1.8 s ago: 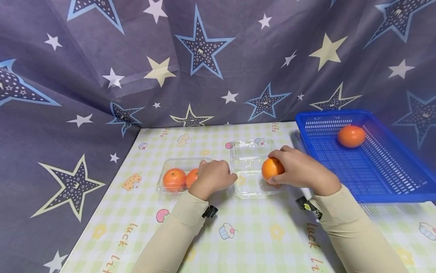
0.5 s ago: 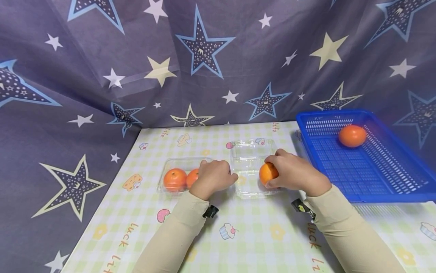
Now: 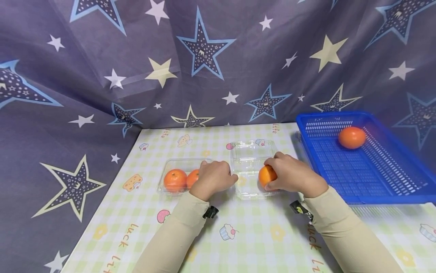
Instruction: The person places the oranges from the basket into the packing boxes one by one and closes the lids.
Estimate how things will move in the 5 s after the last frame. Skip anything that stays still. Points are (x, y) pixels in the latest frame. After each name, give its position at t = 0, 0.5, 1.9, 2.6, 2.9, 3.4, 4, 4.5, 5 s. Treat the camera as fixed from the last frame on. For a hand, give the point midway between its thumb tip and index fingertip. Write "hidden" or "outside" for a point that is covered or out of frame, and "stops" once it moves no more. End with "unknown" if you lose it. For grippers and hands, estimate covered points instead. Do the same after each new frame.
right hand: (259, 177) (259, 177) (260, 178) (263, 173) (266, 168) (273, 158) (283, 152) (294, 145) (305, 138)

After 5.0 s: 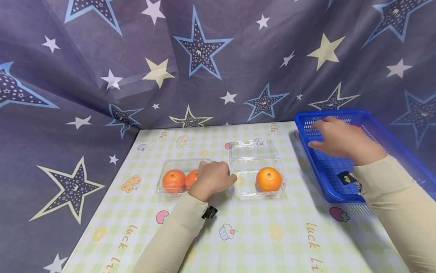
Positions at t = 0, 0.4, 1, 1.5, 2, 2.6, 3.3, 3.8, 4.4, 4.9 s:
orange: hidden hidden hidden (348, 135) (349, 135) (348, 137) (347, 139) (347, 152) (347, 149) (346, 143)
right hand: (303, 137) (311, 133) (322, 129) (332, 130) (337, 133) (338, 140) (337, 140) (332, 155) (331, 154) (329, 148)

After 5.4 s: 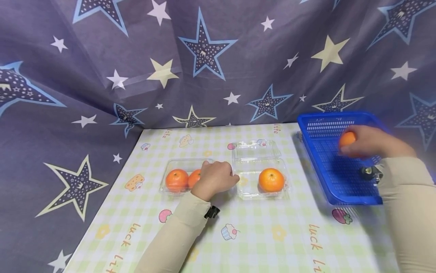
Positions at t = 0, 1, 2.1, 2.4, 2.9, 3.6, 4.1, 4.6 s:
orange: (350, 143) (356, 141) (355, 129) (350, 129) (340, 132) (320, 139) (304, 146) (291, 152)
left hand: (226, 180) (226, 180) (226, 180) (226, 180) (228, 172) (234, 164) (233, 163) (231, 161)
right hand: (332, 146) (339, 140) (342, 128) (336, 128) (328, 130) (304, 141) (290, 147) (277, 152)

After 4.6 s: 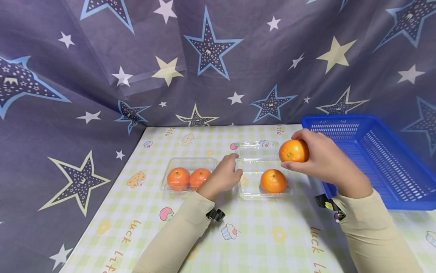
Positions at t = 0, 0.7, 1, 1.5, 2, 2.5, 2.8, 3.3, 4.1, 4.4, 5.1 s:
orange: (294, 152) (281, 158) (273, 161) (261, 165) (253, 170) (251, 174) (250, 176) (250, 178) (250, 181) stops
right hand: (281, 153) (269, 157) (262, 160) (251, 165) (245, 168) (242, 171) (242, 174) (242, 176) (242, 177) (244, 170) (268, 153)

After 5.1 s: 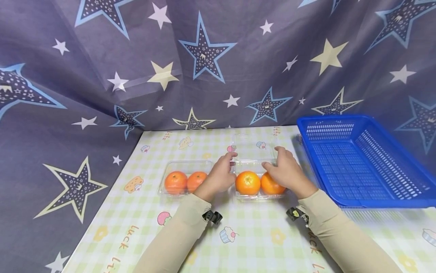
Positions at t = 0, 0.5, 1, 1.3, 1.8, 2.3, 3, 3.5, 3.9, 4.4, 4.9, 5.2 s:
left hand: (229, 164) (231, 161) (230, 157) (228, 154) (226, 150) (224, 142) (228, 147) (226, 158) (228, 172) (231, 183) (232, 190) (233, 193)
right hand: (264, 154) (267, 150) (271, 145) (272, 143) (272, 144) (278, 141) (280, 142) (281, 155) (280, 169) (280, 177) (281, 180) (282, 182)

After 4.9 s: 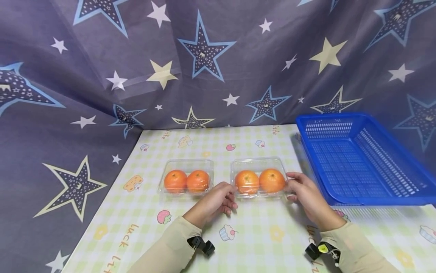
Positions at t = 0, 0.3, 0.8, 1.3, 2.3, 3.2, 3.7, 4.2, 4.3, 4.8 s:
right hand: (280, 179) (281, 181) (279, 188) (278, 190) (281, 192) stops

